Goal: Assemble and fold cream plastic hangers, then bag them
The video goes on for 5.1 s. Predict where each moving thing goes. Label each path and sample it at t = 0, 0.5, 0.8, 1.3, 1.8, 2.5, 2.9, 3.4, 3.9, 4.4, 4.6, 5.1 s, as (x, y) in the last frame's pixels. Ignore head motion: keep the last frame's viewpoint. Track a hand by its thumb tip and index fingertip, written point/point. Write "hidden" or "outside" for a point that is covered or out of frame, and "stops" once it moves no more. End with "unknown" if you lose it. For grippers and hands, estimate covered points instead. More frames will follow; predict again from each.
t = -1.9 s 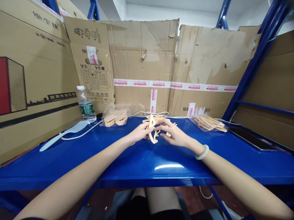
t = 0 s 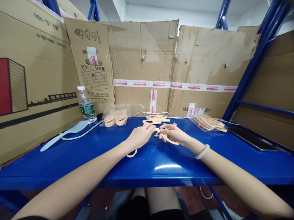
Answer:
cream plastic folding hanger: (154, 134) (152, 137) (147, 136) (148, 138) (148, 128) (150, 132) (151, 133) (143, 124) (144, 130) stops
left hand: (153, 131)/(156, 128) (150, 134)/(152, 135) (151, 131)/(150, 133) (146, 120)/(145, 123) (143, 118)/(144, 120) (157, 136)/(158, 135) (154, 137)/(153, 138) (150, 130)/(151, 133) (137, 134)/(140, 137) (145, 138)/(144, 133) (145, 139)/(147, 131) (148, 138)/(147, 137)
right hand: (158, 130)/(160, 131) (156, 135)/(158, 138) (157, 130)/(159, 135) (174, 125)/(173, 126) (162, 129)/(160, 125) (157, 136)/(160, 135) (156, 140)/(159, 138) (157, 132)/(161, 135) (158, 135)/(155, 134) (161, 130)/(158, 129) (168, 123)/(165, 122) (167, 139)/(164, 133)

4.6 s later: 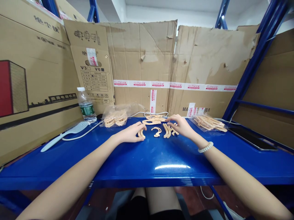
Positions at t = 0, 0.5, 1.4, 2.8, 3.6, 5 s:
cream plastic folding hanger: (153, 122) (153, 122) (154, 122) (156, 135) (153, 131) (148, 144)
left hand: (144, 139)/(146, 131) (147, 138)/(147, 137) (145, 128)/(146, 127) (157, 133)/(156, 131) (150, 123)/(146, 127) (159, 136)/(155, 141)
right hand: (167, 123)/(164, 122) (167, 139)/(163, 133) (163, 124)/(163, 122) (159, 123)/(158, 124) (164, 124)/(167, 122) (160, 131)/(158, 136)

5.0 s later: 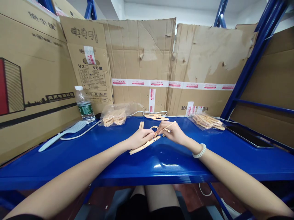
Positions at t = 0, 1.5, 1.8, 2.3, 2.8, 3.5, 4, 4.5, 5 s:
cream plastic folding hanger: (147, 142) (145, 135) (146, 134) (146, 128) (143, 127) (143, 127) (148, 129) (151, 129) (151, 131)
left hand: (158, 135)/(154, 140) (147, 122)/(152, 122) (150, 123)/(151, 127) (146, 119)/(145, 127) (142, 119)/(144, 127) (142, 119)/(145, 126) (151, 127)/(151, 127) (154, 128)/(154, 130) (151, 127)/(153, 131)
right hand: (158, 130)/(157, 135) (151, 147)/(150, 145) (152, 143)/(152, 141) (156, 134)/(157, 137) (164, 127)/(163, 129) (162, 133)/(159, 135) (161, 131)/(156, 128) (159, 137)/(156, 138) (159, 128)/(158, 125)

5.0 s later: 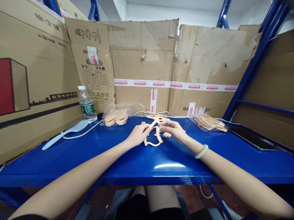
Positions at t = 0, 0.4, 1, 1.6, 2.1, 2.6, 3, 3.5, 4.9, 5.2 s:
cream plastic folding hanger: (153, 131) (155, 134) (154, 136) (149, 138) (140, 141) (148, 133) (146, 130) (149, 129) (141, 129) (143, 130)
cream plastic hanger hook: hidden hidden hidden hidden hidden hidden hidden hidden (168, 125) (157, 129)
left hand: (153, 128)/(155, 131) (152, 133)/(156, 128) (152, 135)/(152, 136) (152, 132)/(150, 134) (146, 122)/(146, 129) (141, 119)/(143, 122) (139, 119)/(139, 122) (149, 126)/(149, 117) (142, 128)/(142, 130) (141, 132)/(142, 134)
right hand: (161, 128)/(160, 125) (157, 131)/(159, 135) (156, 134)/(159, 140) (155, 134)/(159, 140) (176, 119)/(174, 121) (180, 125)/(172, 126) (160, 134)/(155, 130) (157, 134)/(160, 135) (163, 125)/(162, 127) (160, 130)/(159, 129)

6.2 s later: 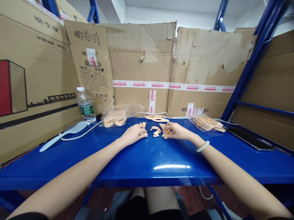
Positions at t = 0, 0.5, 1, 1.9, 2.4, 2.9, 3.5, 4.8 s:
left hand: (148, 135)/(147, 134) (147, 134)/(147, 132) (147, 134)/(147, 132) (146, 133)/(147, 132) (146, 133)/(147, 132) (147, 133)/(147, 130) (146, 132)/(147, 130) (141, 126)/(143, 127)
right hand: (164, 137)/(163, 132) (177, 137)/(170, 130) (177, 134)/(174, 129) (177, 131)/(172, 121) (180, 133)/(175, 129) (166, 134)/(164, 129) (154, 129)/(152, 128) (157, 116)/(157, 115)

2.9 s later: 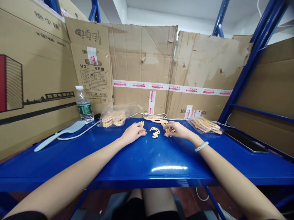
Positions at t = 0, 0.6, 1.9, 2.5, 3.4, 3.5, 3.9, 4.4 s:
cream plastic folding hanger: (156, 120) (156, 120) (153, 119) (154, 116) (151, 129) (149, 127) (150, 127) (151, 137)
cream plastic hanger hook: (155, 131) (151, 127) stops
left hand: (146, 134)/(146, 131) (145, 133)/(146, 131) (140, 127)/(142, 128) (143, 124)/(144, 122) (149, 124)/(147, 123) (147, 123)/(145, 122) (144, 121)/(142, 123) (155, 128)/(151, 137)
right hand: (165, 135)/(163, 130) (153, 130)/(151, 129) (156, 117)/(156, 116) (159, 112)/(159, 110) (161, 130)/(163, 130) (162, 129)/(165, 130) (168, 122)/(168, 124) (161, 132)/(161, 129)

